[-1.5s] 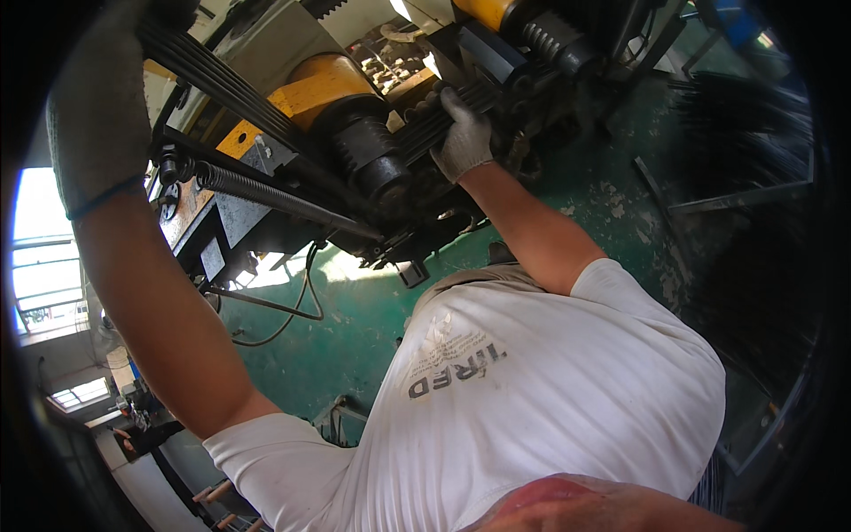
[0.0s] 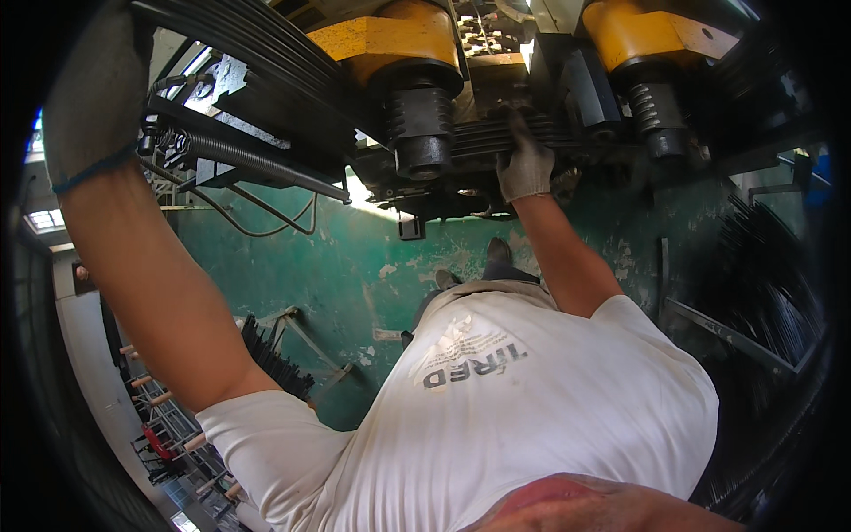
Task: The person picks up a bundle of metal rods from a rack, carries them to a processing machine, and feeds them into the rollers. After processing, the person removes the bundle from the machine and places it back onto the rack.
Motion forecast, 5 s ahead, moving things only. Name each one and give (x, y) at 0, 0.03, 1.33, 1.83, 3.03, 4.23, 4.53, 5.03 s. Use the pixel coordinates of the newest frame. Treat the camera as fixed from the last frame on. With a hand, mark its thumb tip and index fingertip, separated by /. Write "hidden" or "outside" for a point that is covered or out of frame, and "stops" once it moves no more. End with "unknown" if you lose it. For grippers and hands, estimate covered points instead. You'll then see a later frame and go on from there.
bundle of black metal rods: (479, 138) (477, 139) (301, 419) (269, 491) hidden hidden hidden hidden
bundle of black metal rods: hidden hidden hidden hidden hidden (262, 394) (256, 395) (239, 400)
left hand: outside outside (272, 487)/(267, 488) outside (291, 510)/(291, 508) (252, 451)/(254, 451) (251, 452)/(254, 452) (238, 436)/(237, 435)
right hand: (506, 138)/(511, 110) (506, 142)/(508, 111) (272, 274)/(270, 264) (194, 460)/(198, 453) (206, 432)/(200, 426) (277, 372)/(278, 363) (269, 370)/(270, 362) (255, 385)/(262, 372)

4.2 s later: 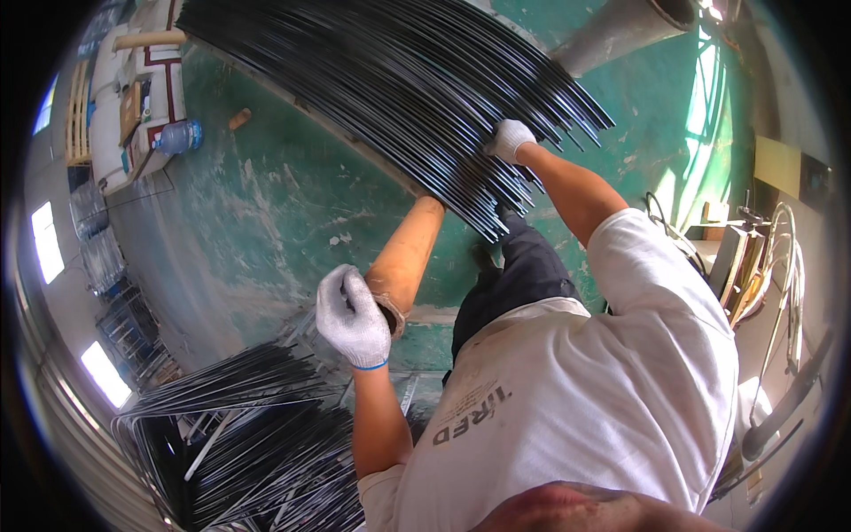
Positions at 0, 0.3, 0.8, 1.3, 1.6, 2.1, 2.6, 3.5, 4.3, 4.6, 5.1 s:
bundle of black metal rods: (406, 82) (407, 77) (423, 91) (520, 307) (521, 347) (596, 443) (628, 476) (670, 449) (668, 444) (668, 445) (675, 445)
left hand: (351, 275)/(351, 270) (353, 283)/(353, 279) (444, 318)/(440, 311) (468, 215)/(486, 223) (498, 287)/(504, 294) (619, 430)/(621, 430) (688, 454)/(692, 453) (740, 378)/(736, 380) (732, 388)/(729, 392) (716, 406)/(711, 408) (743, 358)/(740, 359)
right hand: (488, 149)/(499, 142) (496, 138)/(506, 134) (504, 177)/(528, 185) (589, 432)/(594, 436) (584, 433)/(584, 438) (593, 460)/(596, 457) (604, 488)/(606, 483) (646, 478)/(646, 473) (649, 459)/(656, 462) (643, 462)/(652, 466) (635, 478)/(635, 469)

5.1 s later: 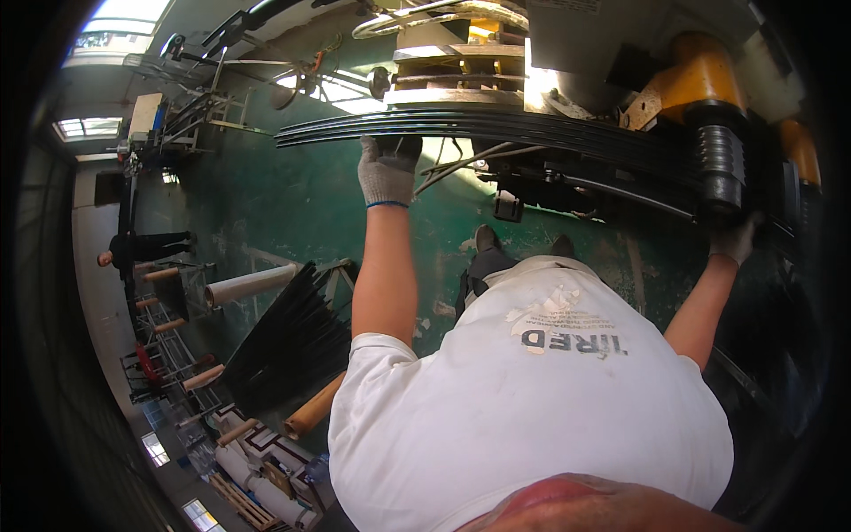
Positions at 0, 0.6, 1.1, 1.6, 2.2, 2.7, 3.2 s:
bundle of black metal rods: (625, 146) (561, 134) (582, 138) (607, 188) (607, 188) (607, 188) (726, 171)
left hand: (362, 138)/(386, 123) (286, 128)/(293, 123) (276, 134)/(293, 126) (377, 168)/(397, 166) (532, 180)/(533, 180) (520, 205)/(525, 197) (486, 126)/(509, 119)
right hand: (752, 206)/(743, 199) (664, 292)/(653, 291) (646, 267)/(635, 273) (652, 255)/(653, 259) (657, 263)/(660, 263) (651, 288)/(656, 287) (752, 197)/(742, 179)

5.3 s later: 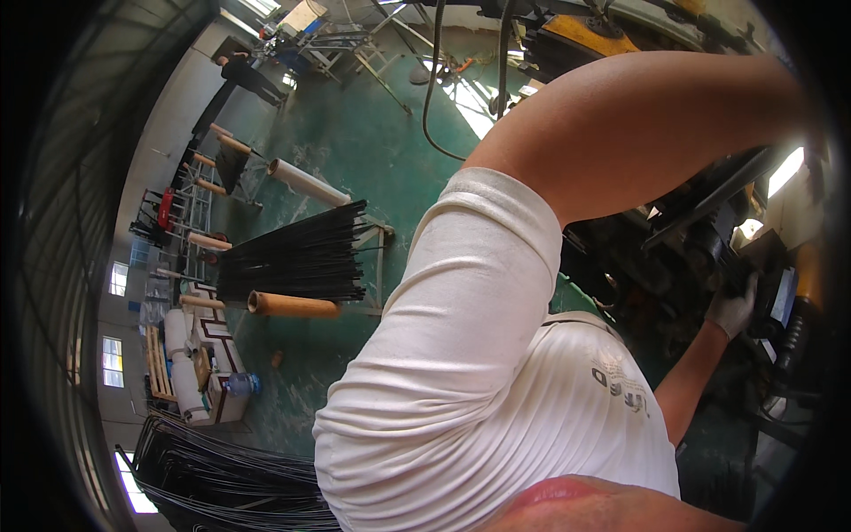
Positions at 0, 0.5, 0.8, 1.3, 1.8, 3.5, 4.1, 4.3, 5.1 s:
bundle of black metal rods: (725, 266) (727, 264) (727, 263) (712, 269) (703, 269) (314, 439) (240, 526) (224, 526) hidden
right hand: (731, 273)/(751, 265) (731, 277)/(749, 268) (732, 274)/(748, 267) (722, 277)/(737, 266) (716, 275)/(729, 263) (326, 255)/(325, 247) (153, 503)/(152, 488) outside (350, 297)/(348, 282)

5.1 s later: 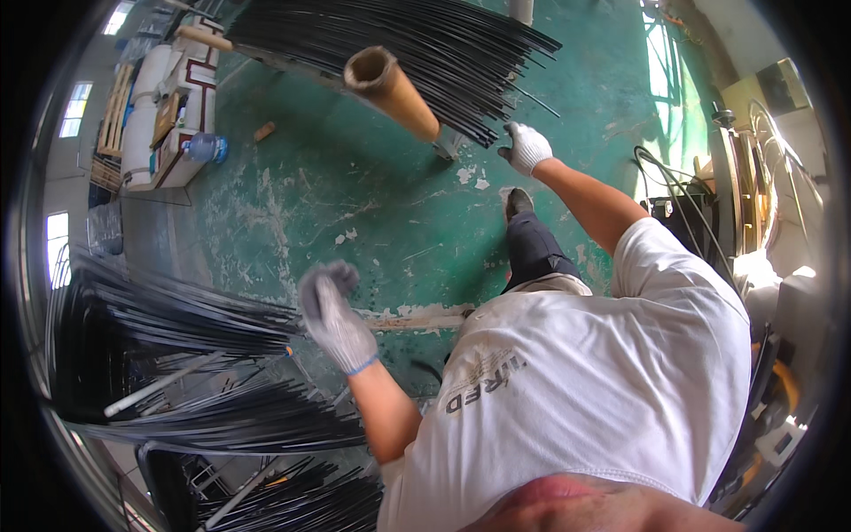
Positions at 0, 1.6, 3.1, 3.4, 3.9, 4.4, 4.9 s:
bundle of black metal rods: hidden (386, 44) (497, 143) (469, 117) (506, 120) (561, 161) (597, 284)
left hand: (323, 280)/(321, 267) (337, 51)/(341, 57) (495, 129)/(505, 134) (494, 134)/(504, 141) (516, 128)/(527, 132) (538, 131)/(546, 137) (507, 136)/(517, 145)
right hand: (501, 151)/(507, 128) (439, 69)/(461, 78) (570, 142)/(576, 133) (538, 100)/(543, 98) (603, 189)/(606, 190) (610, 219)/(619, 202) (651, 400)/(658, 393)

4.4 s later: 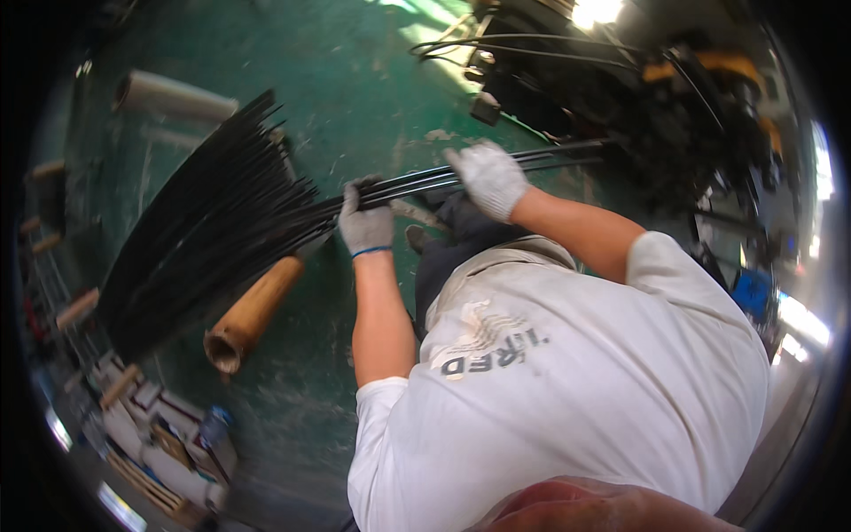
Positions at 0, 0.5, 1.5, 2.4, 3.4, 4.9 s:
bundle of black metal rods: (386, 190) (519, 228) (698, 103) (688, 75) (673, 72) (616, 58)
left hand: (345, 188)/(355, 184) (335, 230)/(349, 229) outside outside (627, 1)/(631, 9) outside
right hand: (469, 180)/(458, 158) (651, 221)/(649, 210) (730, 179)/(725, 174) (729, 123)/(725, 123) (711, 132)/(716, 128) (659, 174)/(649, 176)

